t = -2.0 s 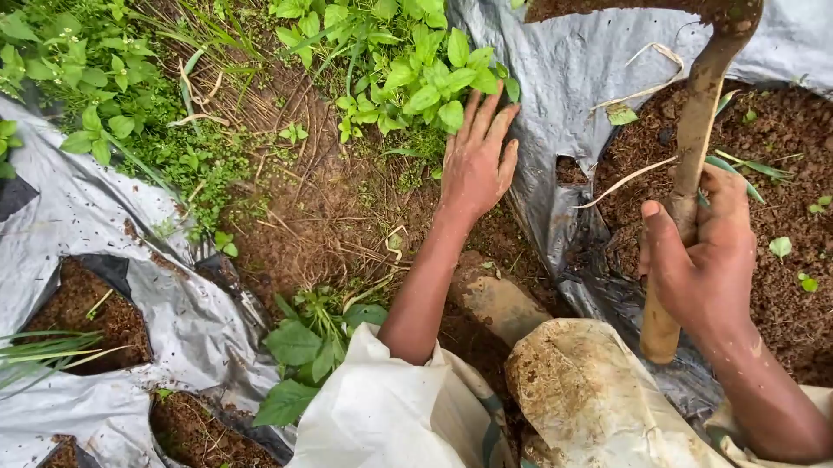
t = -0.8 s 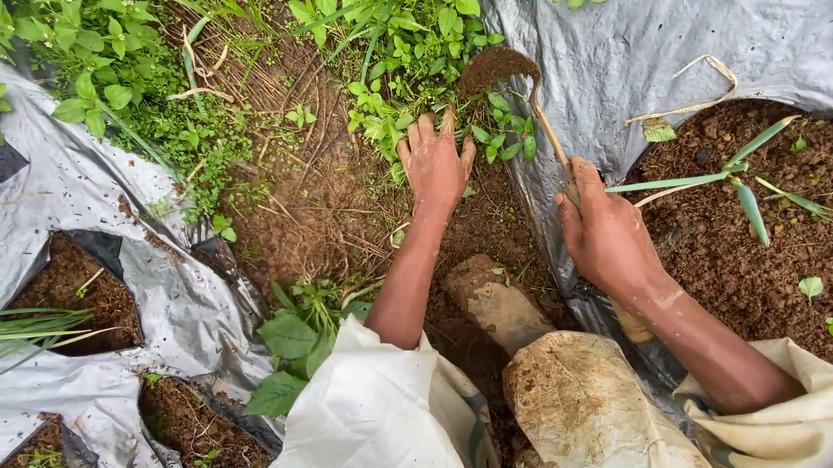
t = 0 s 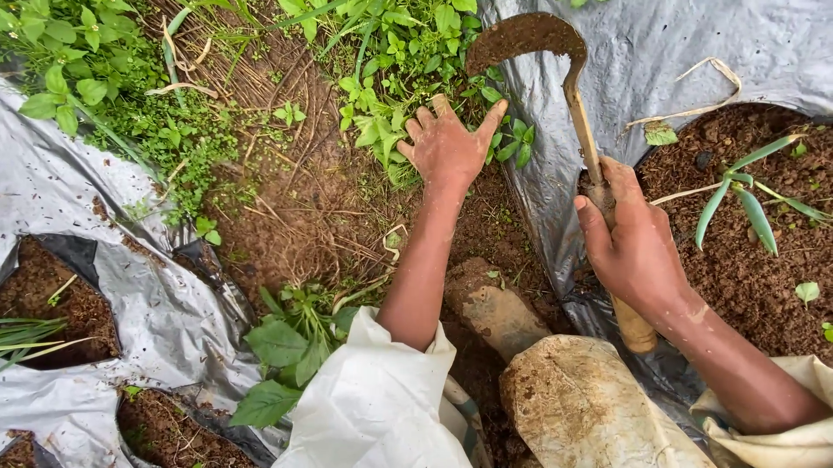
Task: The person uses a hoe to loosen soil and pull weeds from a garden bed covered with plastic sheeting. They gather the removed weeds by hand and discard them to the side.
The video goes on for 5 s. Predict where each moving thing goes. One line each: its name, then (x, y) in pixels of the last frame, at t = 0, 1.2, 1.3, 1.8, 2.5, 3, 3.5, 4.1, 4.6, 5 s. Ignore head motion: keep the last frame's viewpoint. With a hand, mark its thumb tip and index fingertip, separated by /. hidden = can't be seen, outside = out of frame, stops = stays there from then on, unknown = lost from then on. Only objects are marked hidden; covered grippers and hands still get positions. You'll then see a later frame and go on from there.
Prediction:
curved hand hoe with wooden handle: (586, 146) (562, 147) (579, 129) (568, 133) (554, 151) (583, 144) (564, 174) (566, 166) (573, 175) (578, 166)
bunch of leafy green weeds: (397, 130) (411, 131) (410, 130) (408, 132) (411, 136) (411, 135) (412, 137) (412, 132) stops
left hand: (502, 104)/(432, 93) (465, 141)/(453, 156) (463, 143)/(452, 160) (463, 142)/(455, 169) (465, 134)/(456, 130) (468, 143)/(456, 125) (465, 146)/(450, 129) (473, 147)/(453, 136) (465, 150)/(451, 133) (460, 149)/(453, 144)
right hand: (581, 204)/(596, 159) (565, 206)/(583, 161) (573, 192)/(598, 145) (564, 195)/(585, 146) (563, 206)/(568, 161) (580, 208)/(599, 164) (564, 230)/(571, 232) (569, 215)/(572, 200) (570, 229)/(569, 243) (576, 224)/(583, 217)

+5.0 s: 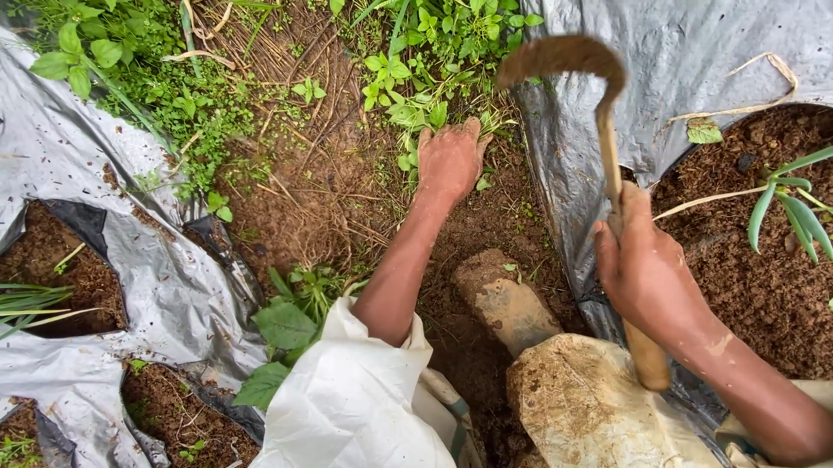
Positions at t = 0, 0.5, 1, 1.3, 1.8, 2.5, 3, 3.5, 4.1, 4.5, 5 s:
curved hand hoe with wooden handle: (610, 162) (603, 180) (613, 184) (631, 157) (633, 148) (591, 177) (591, 156) (586, 148) (594, 133) (584, 159) (595, 153)
bunch of leafy green weeds: (440, 121) (439, 119) (440, 122) (440, 121) (440, 124) (435, 131) (411, 137) (412, 140) (414, 145) (419, 159) (423, 159)
left hand: (482, 140)/(474, 136) (480, 149)/(474, 120) (474, 148)/(470, 124) (471, 149)/(468, 124) (476, 147)/(467, 126) (464, 164)/(468, 134) (456, 175)/(446, 130) (447, 164)/(442, 127) (462, 144)/(463, 200) (442, 184)/(452, 145) (445, 193)/(451, 168)
right hand: (604, 224)/(611, 216) (604, 250)/(611, 201) (612, 245)/(614, 224) (616, 225)/(622, 205) (620, 207)/(628, 170) (588, 222)/(591, 215) (586, 199)/(591, 175) (586, 192)/(589, 166) (580, 185)/(586, 156) (582, 208)/(587, 175) (590, 209)/(595, 188)

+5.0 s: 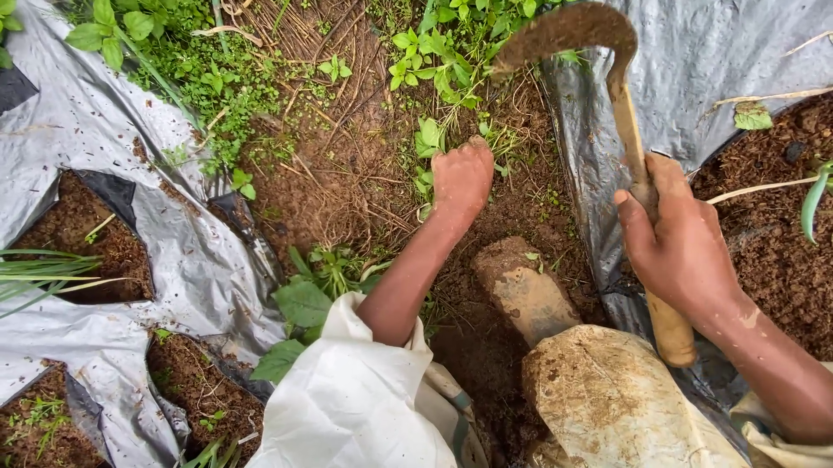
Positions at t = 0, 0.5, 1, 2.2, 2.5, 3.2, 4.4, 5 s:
curved hand hoe with wooden handle: (630, 140) (653, 132) (656, 122) (580, 227) (481, 227) (463, 238) (669, 159) (664, 158)
bunch of leafy green weeds: (445, 146) (456, 151) (455, 153) (402, 203) (323, 262) (312, 265) (301, 274) (301, 274)
left hand: (466, 181)/(473, 155) (466, 174)/(473, 179) (462, 184)/(474, 180) (402, 234)/(402, 228) (353, 290)/(336, 264) (369, 296)/(349, 273) (445, 167)/(446, 134) (453, 127)/(444, 116)
right hand: (622, 199)/(627, 178) (636, 204)/(650, 172) (632, 204)/(653, 160) (584, 273)/(594, 231) (496, 270)/(502, 214) (484, 266)/(486, 251) (660, 198)/(671, 171) (653, 200)/(667, 177)

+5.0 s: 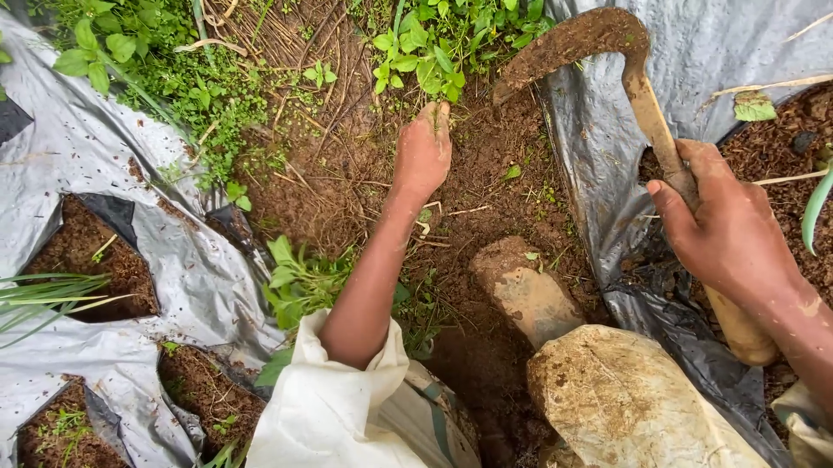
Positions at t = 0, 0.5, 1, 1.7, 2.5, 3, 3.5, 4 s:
curved hand hoe with wooden handle: (662, 143) (647, 153) (598, 151) (542, 125) (535, 158) (522, 155) (519, 193) (510, 164)
left hand: (445, 119)/(436, 108) (399, 166)/(403, 151) (394, 260)/(354, 230) (389, 144)/(374, 114) (390, 197)/(384, 200) (391, 216)/(387, 193) (407, 216)/(398, 177) (418, 223)/(409, 203)
right hand: (652, 189)/(668, 162) (640, 192)/(653, 165) (598, 190)/(611, 160) (534, 155)/(546, 125) (533, 185)/(539, 172) (523, 185)/(530, 171) (527, 222)/(537, 208) (517, 200)/(525, 160)

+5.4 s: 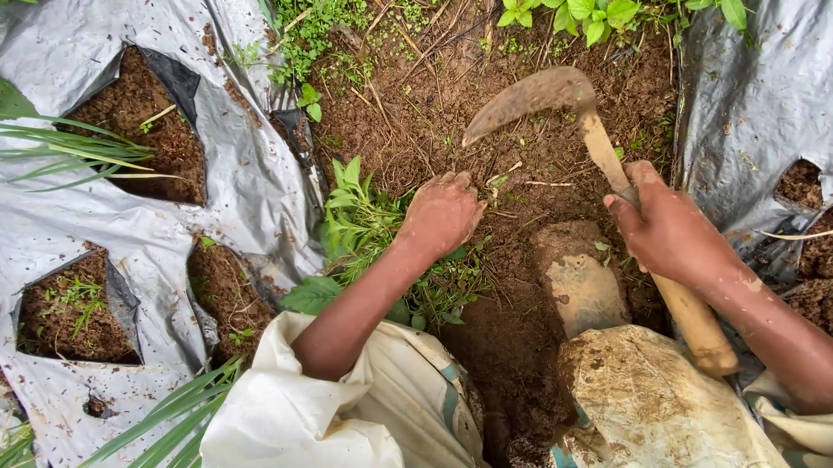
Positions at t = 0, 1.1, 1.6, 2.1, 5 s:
curved hand hoe with wooden handle: (612, 169) (801, 236) outside outside hidden
left hand: (486, 207)/(471, 202) (504, 233)/(502, 206) (639, 269)/(625, 230) (623, 210)/(615, 184) (575, 104)/(555, 58)
right hand: (618, 209)/(626, 188) (768, 288)/(779, 272) outside outside unknown

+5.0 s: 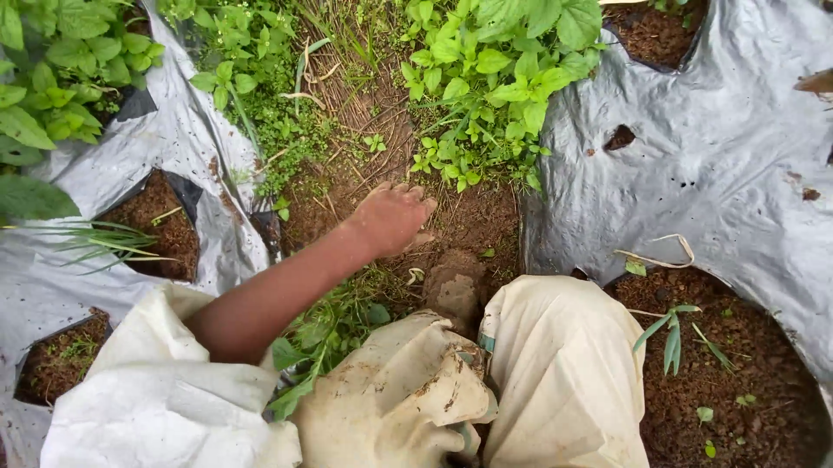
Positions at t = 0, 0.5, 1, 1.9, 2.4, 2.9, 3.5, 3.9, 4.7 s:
curved hand hoe with wooden handle: hidden (643, 179) (621, 162) (635, 167) (590, 178) (559, 165) (564, 160) (584, 142) (584, 146)
left hand: (433, 242)/(427, 212) (525, 132)/(533, 96) (480, 115)/(468, 86) (508, 131)/(486, 118) (483, 158)/(463, 129) (488, 163)/(476, 123) (473, 157)/(479, 140) (474, 159)/(474, 144) (477, 159)/(475, 151)

